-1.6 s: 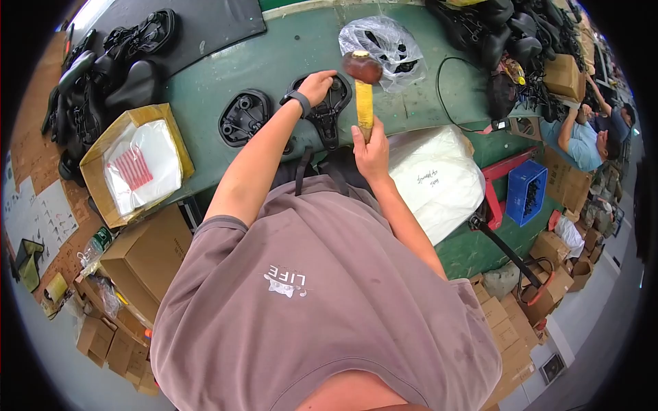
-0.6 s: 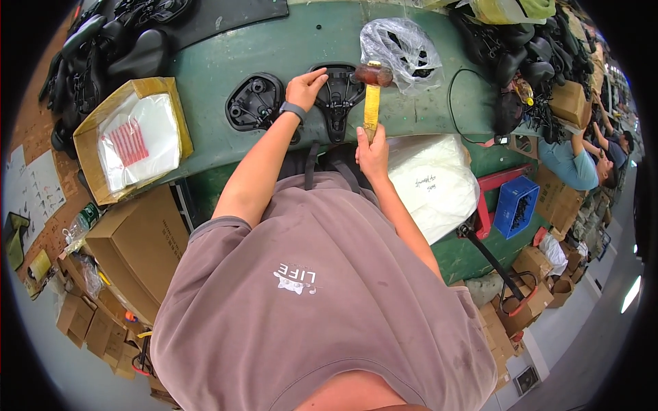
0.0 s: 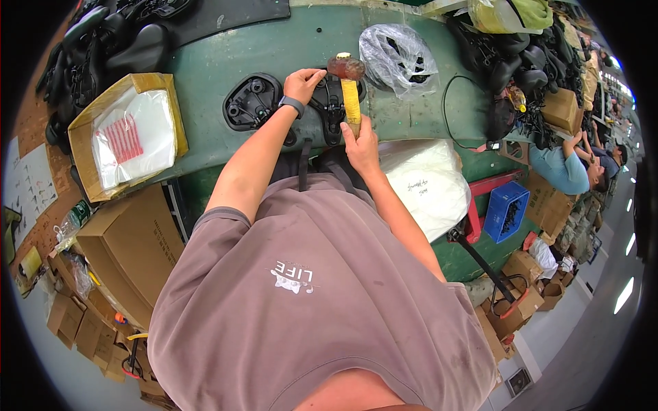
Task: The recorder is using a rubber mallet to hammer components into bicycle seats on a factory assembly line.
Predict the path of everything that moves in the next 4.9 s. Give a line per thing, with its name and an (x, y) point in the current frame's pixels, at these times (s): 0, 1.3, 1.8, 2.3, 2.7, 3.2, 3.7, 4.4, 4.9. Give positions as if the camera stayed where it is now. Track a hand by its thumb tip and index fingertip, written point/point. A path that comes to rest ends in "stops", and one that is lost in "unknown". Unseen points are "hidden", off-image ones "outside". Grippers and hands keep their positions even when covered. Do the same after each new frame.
yellow-handled mallet: (350, 95) (345, 97) (357, 105) (311, 96) (295, 93) (285, 107) (370, 89) (335, 90) (294, 105)
left hand: (324, 72)/(321, 71) (313, 81)/(318, 71) (263, 98)/(262, 91) (260, 86)/(259, 82) (257, 87)/(255, 84) (231, 91)/(228, 82) (310, 35)/(304, 25) (241, 95)/(243, 93) (234, 112)/(233, 109)
right hand: (343, 123)/(354, 115) (340, 128)/(352, 119) (342, 134)/(351, 135) (309, 129)/(317, 128) (296, 125)/(305, 120) (287, 128)/(300, 118) (355, 121)/(363, 122) (332, 122)/(340, 120) (301, 139)/(310, 130)

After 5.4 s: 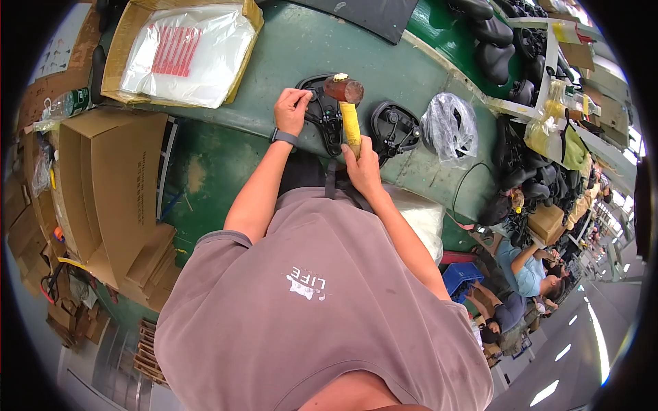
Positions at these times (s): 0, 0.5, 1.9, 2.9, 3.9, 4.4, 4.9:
yellow-handled mallet: (349, 115) (326, 122) (352, 31) (542, 170) (509, 153) (444, 152) (482, 188)
black bicycle seat: hidden hidden hidden (511, 155) (348, 102) (306, 98) (335, 108)
black bicycle seat: hidden hidden hidden (513, 175) (460, 140) (390, 103) (390, 103)
left hand: (309, 93)/(308, 91) (276, 98)/(278, 94) (273, 47)/(261, 27) (502, 146)/(514, 140) (347, 97)/(323, 97) (314, 111)/(301, 104) (479, 160)/(488, 147)
right hand: (343, 146)/(355, 140) (334, 148)/(347, 143) (342, 79)/(354, 71) (528, 164)/(531, 169) (474, 151)/(488, 140) (433, 166)/(436, 164) (507, 190)/(512, 193)

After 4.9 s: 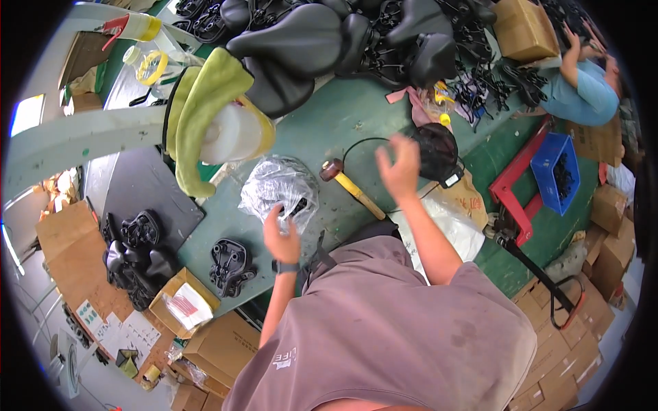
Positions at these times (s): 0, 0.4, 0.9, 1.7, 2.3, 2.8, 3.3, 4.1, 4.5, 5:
black bicycle seat: (295, 41) (293, 35) (298, 162) (196, 246) hidden hidden hidden hidden (192, 248) (192, 248)
black bicycle seat: hidden (436, 48) (474, 125) (259, 251) stops
black bicycle seat: hidden hidden hidden hidden hidden hidden hidden hidden (421, 27) (428, 45)
black pouch with cable: (436, 152) (436, 152) (436, 152) hidden hidden (422, 166) (440, 165) (504, 164) (414, 160) (405, 168)
pink mesh bag: (419, 105) (419, 105) (419, 105) (419, 105) (419, 105) (419, 105) (419, 105) (398, 137) (340, 154) (334, 156)
left hand: (287, 219)/(272, 206) (345, 40)/(349, 18) (295, 202)/(269, 179) (207, 258)/(194, 258) (351, 215)/(361, 199) (375, 201)/(388, 184) (399, 190)/(410, 169) (397, 153)/(401, 149) (338, 167)/(341, 159) (362, 63)/(351, 33)
right hand: (381, 151)/(397, 138) (420, 54)/(460, 44) (488, 140)/(515, 121) (284, 235)/(277, 226) (424, 177)/(424, 178) (415, 166)/(420, 173) (417, 172)/(417, 174) (470, 187)/(478, 176) (411, 195)/(406, 186) (396, 48)/(437, 64)

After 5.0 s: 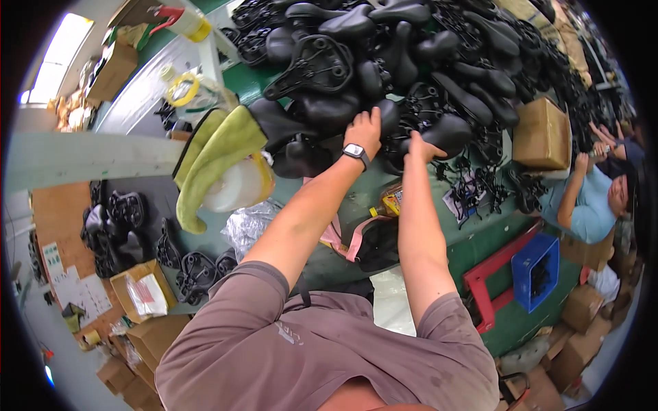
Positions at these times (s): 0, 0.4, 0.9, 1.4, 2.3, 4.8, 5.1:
black bicycle seat: (378, 119) (348, 202) (193, 219) (187, 231) stops
black bicycle seat: (442, 136) (446, 184) (224, 219) (211, 214) stops
black bicycle seat: hidden hidden hidden hidden (333, 165) (152, 222) (152, 223)
black bicycle seat: hidden hidden hidden (373, 160) (401, 143) (168, 199) (168, 199)
left hand: (374, 140)/(374, 108) (336, 233)/(316, 195) (192, 239)/(184, 242) (229, 241)/(218, 225) (343, 172)/(333, 157) (158, 240)/(145, 236) (158, 239)/(145, 237)
right hand: (412, 131)/(445, 155) (421, 206)/(436, 195) (231, 234)/(232, 232) (334, 192)/(337, 184) (395, 152)/(408, 146) (251, 57)/(255, 36) (245, 56)/(257, 35)

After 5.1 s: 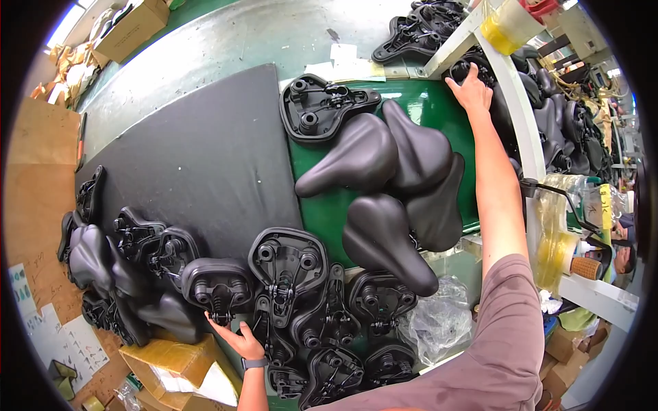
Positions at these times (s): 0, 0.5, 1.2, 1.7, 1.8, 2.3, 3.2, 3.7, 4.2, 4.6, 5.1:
yellow-handled mallet: (484, 315) (484, 315) (484, 315) (484, 315) (484, 315) (484, 315) (488, 312) (473, 318) (473, 323) (474, 324) (473, 347)
black bicycle seat: (218, 288) (221, 282) (227, 272) (236, 315) (243, 322) (234, 328) (235, 339) stops
black bicycle seat: (385, 239) (385, 239) (370, 228) (237, 232) (239, 223) (230, 289) stops
black bicycle seat: (471, 71) (353, 131) (216, 191) stops
left hand: (241, 322)/(208, 315) (243, 313)/(209, 307) (234, 294)/(225, 292) (244, 333)/(240, 325) (246, 338)/(246, 330) (237, 341)/(227, 335) (444, 306)/(443, 299) (443, 333)/(433, 331) (441, 296)/(438, 289) (436, 315)/(435, 316) (418, 351)/(419, 355)
right hand: (451, 79)/(477, 64) (372, 173)/(393, 135) (375, 288)/(403, 248) (237, 271)/(243, 263) (232, 263)/(245, 244) (252, 328)/(276, 320) (488, 319)/(497, 312) (466, 332)/(474, 327) (464, 338)/(472, 331) (463, 336)/(470, 330) (466, 354)/(464, 352)

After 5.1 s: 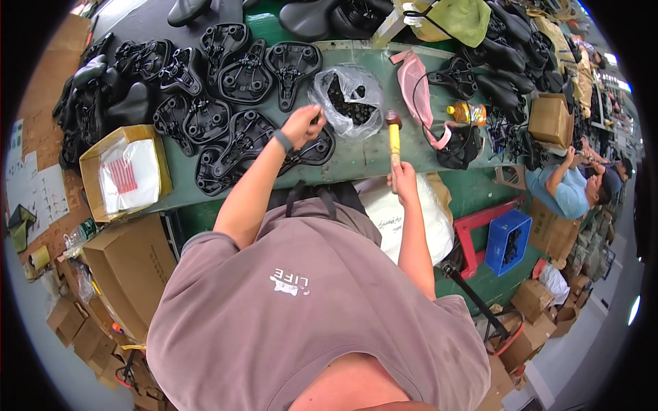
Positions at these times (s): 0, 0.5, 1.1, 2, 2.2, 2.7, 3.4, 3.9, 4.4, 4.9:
yellow-handled mallet: (395, 141) (353, 184) (334, 183) (322, 156) (317, 147) (291, 146) (240, 190) (301, 174) (288, 197) (271, 197)
black bicycle seat: (214, 173) (214, 173) (214, 173) (214, 173) (214, 173) (214, 173) (198, 185) (176, 209) stops
black bicycle seat: (246, 138) (246, 138) (246, 138) (246, 138) (246, 138) (246, 138) (246, 138) (252, 149) (255, 156) (255, 156)
left hand: (320, 107)/(323, 116) (334, 147)/(333, 158) (323, 147)/(325, 158) (308, 117)/(314, 112) (301, 118)/(306, 112) (228, 166)/(236, 163) (217, 203)/(220, 194) (239, 177)/(246, 172) (272, 142)/(270, 137) (281, 142)/(273, 140)
right hand: (393, 162)/(393, 165) (346, 213)/(346, 215) (328, 210)/(338, 199) (318, 186)/(333, 168) (312, 179)/(328, 159) (295, 177)/(307, 156) (267, 201)/(263, 180) (306, 202)/(316, 180) (281, 220)/(298, 207) (265, 220)/(282, 208)

